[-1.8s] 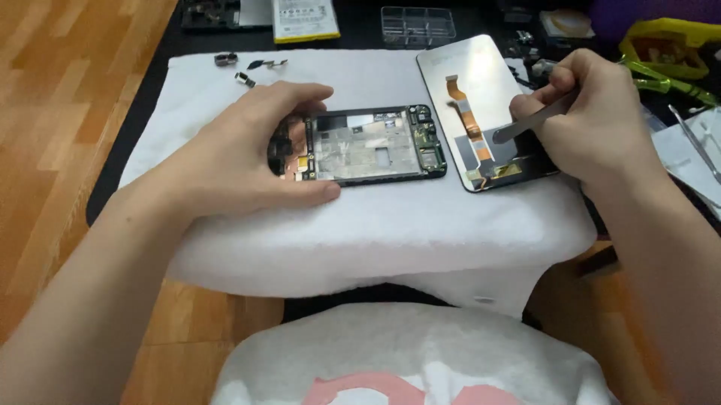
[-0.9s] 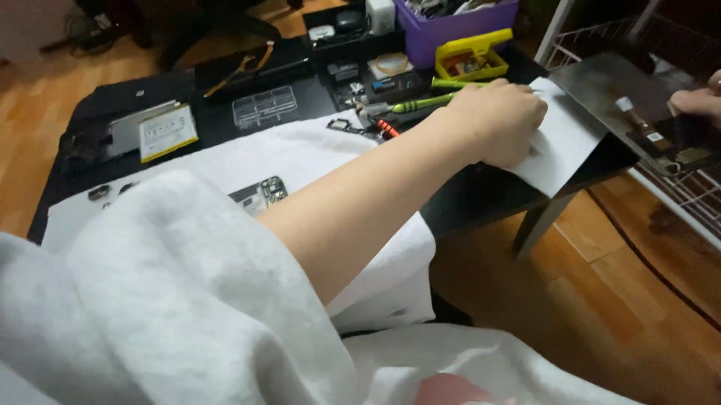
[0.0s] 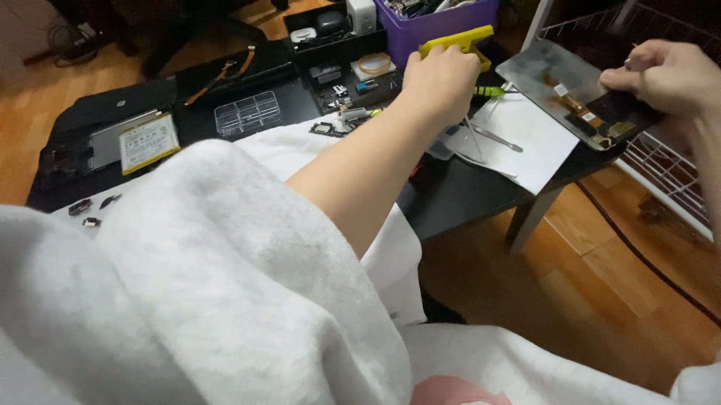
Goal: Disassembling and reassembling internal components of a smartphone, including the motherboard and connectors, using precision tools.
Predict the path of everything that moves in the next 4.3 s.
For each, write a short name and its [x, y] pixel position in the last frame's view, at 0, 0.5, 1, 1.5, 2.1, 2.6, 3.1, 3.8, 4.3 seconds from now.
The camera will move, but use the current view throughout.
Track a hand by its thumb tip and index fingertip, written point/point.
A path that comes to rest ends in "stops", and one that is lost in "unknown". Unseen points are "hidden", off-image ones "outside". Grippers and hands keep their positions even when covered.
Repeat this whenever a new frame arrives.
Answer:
phone display panel with flex cable: [575, 96] [575, 106] [566, 109] [539, 116] [516, 136] [499, 151] stops
metal tweezers: [640, 72] [630, 86] [638, 91] [603, 83] [547, 72] [502, 64] [492, 73] [558, 87] [513, 118]
green precision screwdriver: [484, 91] [469, 84] [444, 72] [473, 153] [483, 89] [365, 71] [379, 70] [450, 71] [386, 52]
left hand: [455, 88]/[469, 78] outside [444, 100]/[432, 100] [466, 166]/[462, 157] [489, 111]/[520, 72] [427, 84]/[416, 82] [451, 98]/[435, 109] [471, 96]/[459, 96] [402, 80]/[386, 47]
right hand: [596, 75]/[635, 76] [600, 97]/[630, 80] [605, 92]/[642, 73] [576, 97]/[611, 84] [505, 67]/[534, 70] [485, 91]/[500, 78] [464, 93]/[498, 82] [499, 103]/[565, 80] [474, 121]/[511, 113]

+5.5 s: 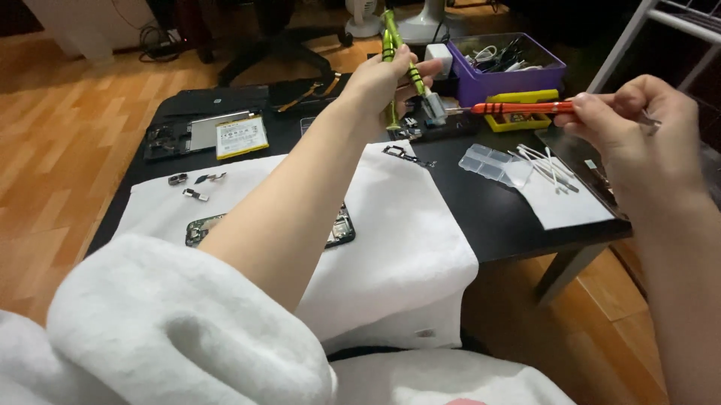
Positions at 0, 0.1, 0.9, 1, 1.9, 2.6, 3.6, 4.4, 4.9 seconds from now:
metal tweezers: [650, 121] [654, 123] [531, 200] [523, 189] [570, 166] [617, 157] [494, 81] [552, 154] [545, 176]
green precision screwdriver: [389, 70] [385, 73] [377, 92] [382, 94] [410, 87] [493, 220] [469, 209] stops
green precision screwdriver: [406, 56] [400, 65] [388, 82] [396, 87] [422, 59] hidden hidden hidden [473, 83]
red precision screwdriver: [524, 108] [528, 106] [471, 184] [467, 180] [487, 188] stops
small grey glue tube: [435, 108] [435, 103] [419, 127] [421, 132] [497, 148] [575, 141] [476, 79] [483, 81] [483, 81]
left hand: [405, 50]/[416, 58] [397, 53]/[407, 62] [388, 70]/[406, 80] [393, 71]/[406, 79] [421, 35]/[441, 49] [460, 180]/[506, 187] [477, 177]/[511, 174] [472, 161]/[478, 159] [486, 90]/[478, 63]
right hand: [581, 97]/[628, 110] [586, 95]/[628, 108] [486, 197]/[513, 218] [482, 193]/[505, 205] [500, 149]/[498, 142] [555, 155]/[563, 140] [498, 82]/[486, 73] [514, 183]/[511, 165] [493, 221]/[529, 217]

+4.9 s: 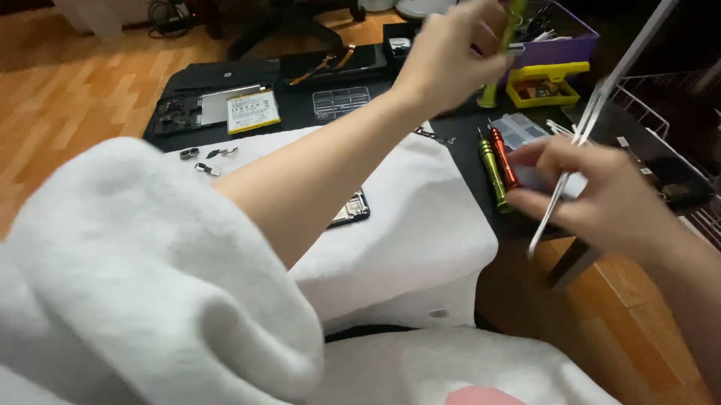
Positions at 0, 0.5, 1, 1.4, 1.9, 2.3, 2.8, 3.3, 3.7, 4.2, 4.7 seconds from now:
metal tweezers: [575, 152] [572, 162] [616, 167] [539, 145] [450, 159] [480, 124] [478, 114] [449, 117] [559, 120] [556, 129] [551, 115]
green precision screwdriver: [504, 47] [522, 172] [453, 174] stops
small translucent compartment box: [522, 133] [522, 133] [522, 133] [522, 133] [522, 133] [522, 133] [522, 133] [522, 133] [522, 133] [493, 148] [498, 142]
black phone speaker module: [421, 129] [421, 129] [421, 129] [421, 129] [421, 129] [421, 129] [392, 87] [384, 116] [375, 146] stops
left hand: [514, 58]/[507, 28] [505, 159]/[487, 129] [509, 117]/[492, 105] [276, 254]/[263, 137] [295, 239]/[277, 166] [223, 163]/[204, 129] [242, 147]/[231, 116] [228, 139]/[229, 119] [229, 139]/[233, 124] [225, 138]/[233, 125] [249, 139]/[251, 121]
right hand: [515, 200]/[555, 196] [522, 191]/[564, 192] [572, 148]/[616, 175] [492, 137]/[502, 151] [412, 170]/[445, 182] [462, 142]/[473, 148] [426, 111]/[473, 111] [427, 123]/[443, 134] [547, 132]/[554, 134] [544, 147]/[562, 152] [513, 141]/[547, 132]

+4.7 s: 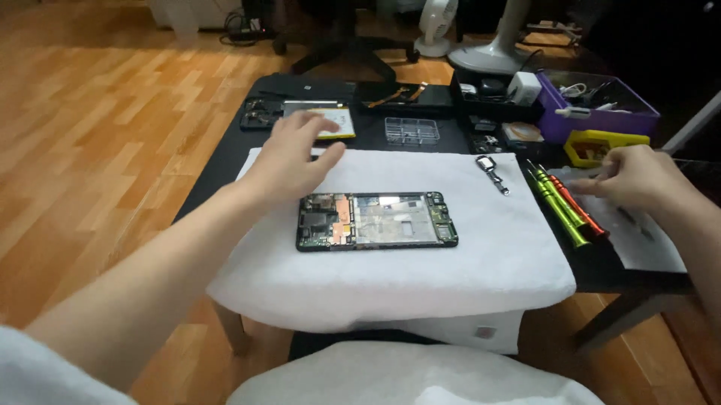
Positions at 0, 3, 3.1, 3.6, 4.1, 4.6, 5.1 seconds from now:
metal tweezers: [608, 171] [549, 95] [545, 144] [525, 189] [545, 194] [544, 199] [488, 226]
small translucent compartment box: [580, 186] [437, 125] stops
right hand: [567, 189]/[603, 186] [501, 86]/[499, 76] [537, 118]/[532, 124] [492, 164]/[482, 175] [508, 177]/[510, 169] [500, 173]/[498, 170] [481, 195]/[463, 191]

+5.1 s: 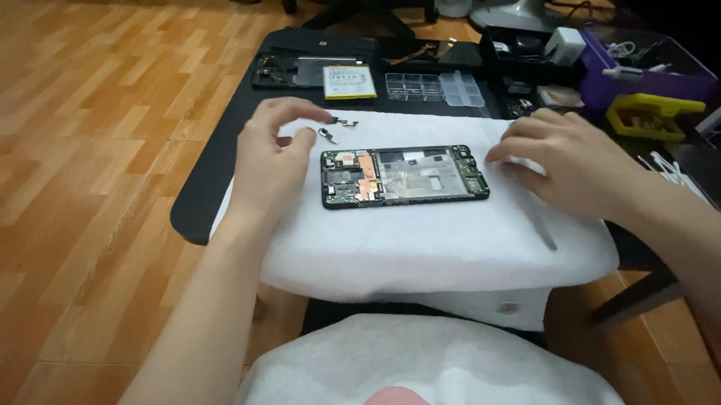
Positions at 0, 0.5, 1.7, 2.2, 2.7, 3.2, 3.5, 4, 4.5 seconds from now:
metal tweezers: [524, 197] [508, 181] stops
small green circuit board: [471, 174] [471, 174] [470, 173] [513, 131] [538, 171] stops
left hand: [305, 130]/[333, 123] [328, 155]/[361, 171] [386, 205]/[364, 153] [385, 205]/[364, 153] [384, 204]/[366, 151] [386, 205]/[363, 141] [387, 203]/[363, 143] [332, 214]/[332, 196] [348, 197]/[348, 201]
right hand: [509, 167]/[489, 162] [488, 199]/[479, 177] [488, 197]/[482, 191] [531, 171]/[524, 161] [562, 202]/[555, 199] [506, 179]/[481, 124] [378, 219]/[374, 170] [378, 217]/[380, 147] [377, 214]/[379, 149]

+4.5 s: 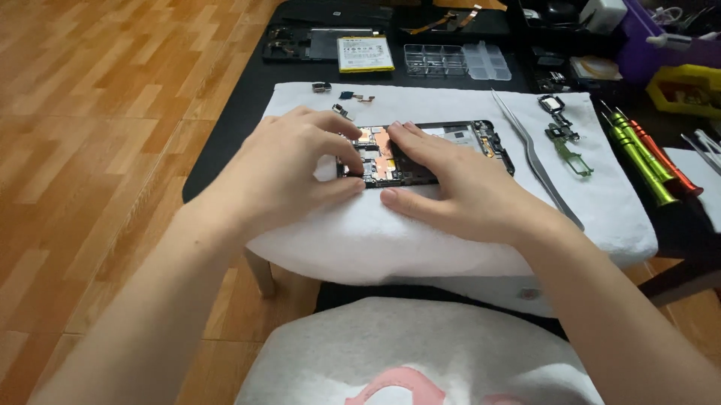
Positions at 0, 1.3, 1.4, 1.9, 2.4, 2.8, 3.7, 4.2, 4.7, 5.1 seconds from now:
red precision screwdriver: [665, 159] [665, 159] [665, 159] [665, 159] [665, 159] [665, 159] [520, 102] [431, 67] [438, 55] [423, 70]
left hand: [359, 180]/[359, 184] [371, 175]/[372, 175] [375, 180]/[372, 177] [373, 173]/[371, 167] [377, 182]/[367, 182] [374, 184]/[365, 182] [388, 201]/[379, 100] [388, 194]/[380, 91] [387, 188]/[377, 95] [385, 188]/[382, 92]
right hand: [389, 197]/[391, 129] [387, 195]/[389, 129] [388, 195]/[389, 129] [388, 195]/[389, 131] [395, 194]/[391, 125] [644, 127]/[646, 122] outside [396, 71]/[395, 110] [407, 70]/[404, 107] [381, 92]/[386, 94]

